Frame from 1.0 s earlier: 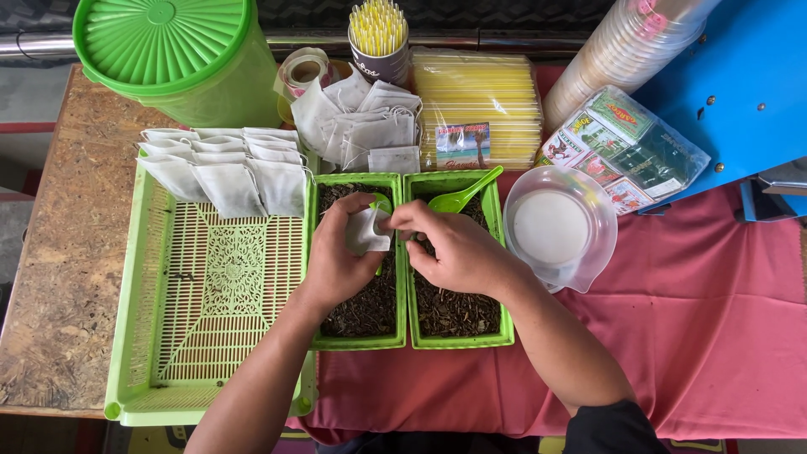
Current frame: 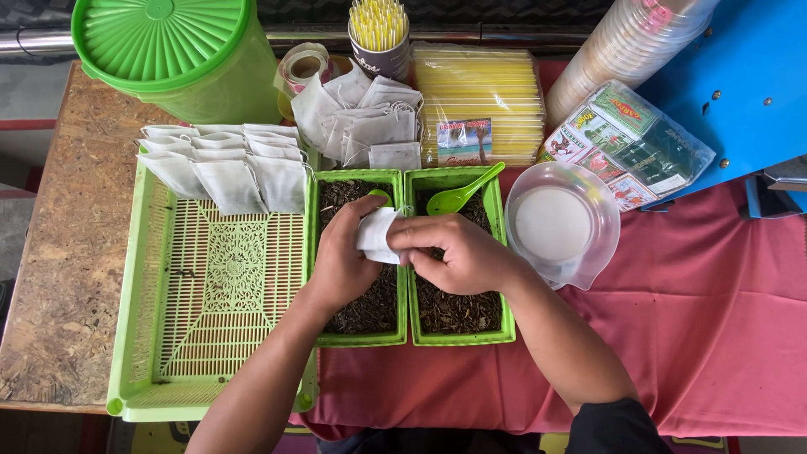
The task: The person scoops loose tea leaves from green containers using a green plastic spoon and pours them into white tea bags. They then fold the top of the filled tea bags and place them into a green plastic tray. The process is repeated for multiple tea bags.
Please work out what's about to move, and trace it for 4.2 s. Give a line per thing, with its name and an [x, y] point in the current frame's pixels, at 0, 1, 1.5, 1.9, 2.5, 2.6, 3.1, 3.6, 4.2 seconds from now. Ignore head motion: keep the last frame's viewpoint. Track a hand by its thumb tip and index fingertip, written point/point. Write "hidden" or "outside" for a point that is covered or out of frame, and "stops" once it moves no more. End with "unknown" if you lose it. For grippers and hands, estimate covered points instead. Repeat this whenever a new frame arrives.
white tea bag: [380, 236] [389, 246] [389, 255] [382, 250] [383, 234] [380, 234] [378, 232] [389, 236] [383, 230]
green plastic spoon: [458, 194] [458, 194] [458, 194] [458, 194] [458, 194] [458, 194] [459, 190] [441, 199] [460, 216]
left hand: [379, 241]/[383, 197] [396, 260]/[402, 220] [399, 259]/[407, 226] [397, 260]/[398, 233] [402, 243]/[383, 225] [402, 240]/[384, 224] [402, 237]/[384, 223] [407, 244]/[388, 221] [397, 240]/[383, 214]
right hand: [407, 251]/[380, 252] [415, 269]/[401, 266] [406, 272]/[393, 269] [394, 272]/[382, 263] [454, 201]/[442, 182] [473, 184]/[470, 167] [479, 183]/[487, 168] [443, 194]/[442, 184] [466, 192]/[463, 194]

